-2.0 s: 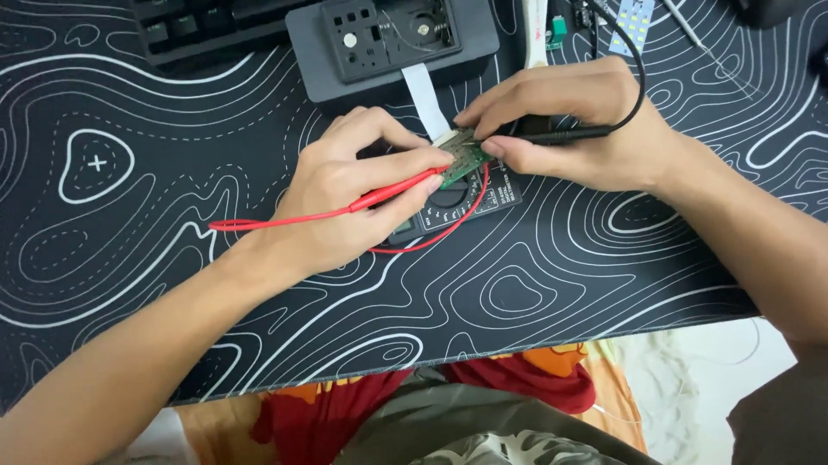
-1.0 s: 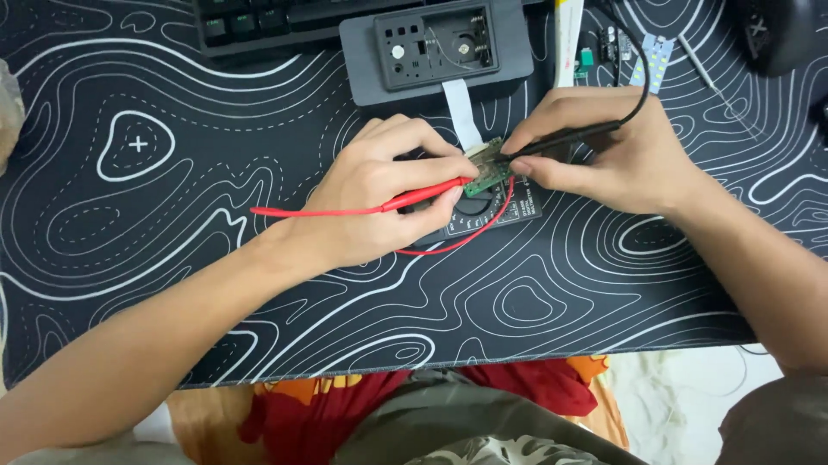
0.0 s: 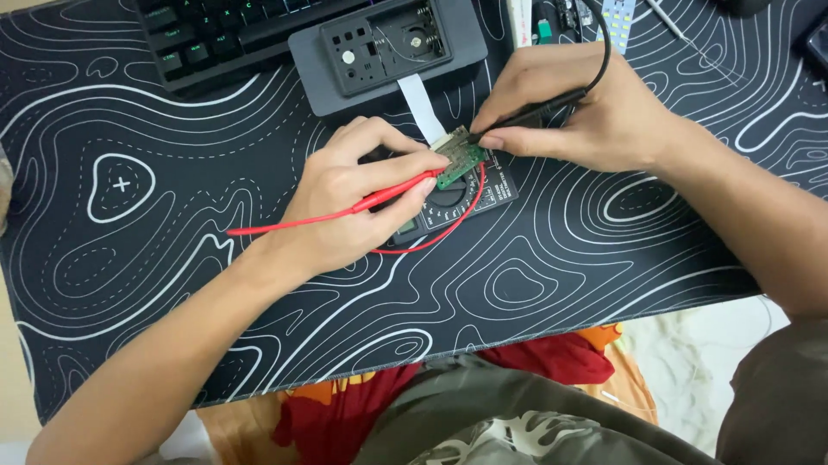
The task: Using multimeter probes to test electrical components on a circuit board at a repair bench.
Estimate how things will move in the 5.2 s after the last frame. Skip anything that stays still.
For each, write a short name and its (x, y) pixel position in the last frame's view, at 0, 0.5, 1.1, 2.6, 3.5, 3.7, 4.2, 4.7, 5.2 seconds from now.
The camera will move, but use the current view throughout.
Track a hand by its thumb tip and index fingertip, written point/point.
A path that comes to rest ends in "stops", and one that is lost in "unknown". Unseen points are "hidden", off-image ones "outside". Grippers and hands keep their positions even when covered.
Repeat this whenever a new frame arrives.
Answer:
left hand: (429, 179)/(448, 162) (428, 181)/(450, 163) (423, 181)/(442, 165) (423, 183)/(438, 171) stops

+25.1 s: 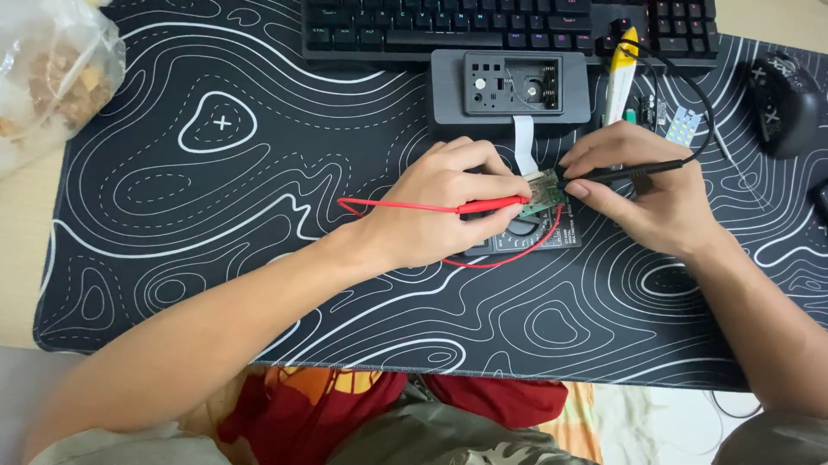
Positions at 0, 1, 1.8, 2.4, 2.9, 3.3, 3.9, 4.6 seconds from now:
red multimeter probe: (490, 204) (490, 205) (486, 203) (489, 206) (487, 203) (489, 204) (502, 215) (486, 221)

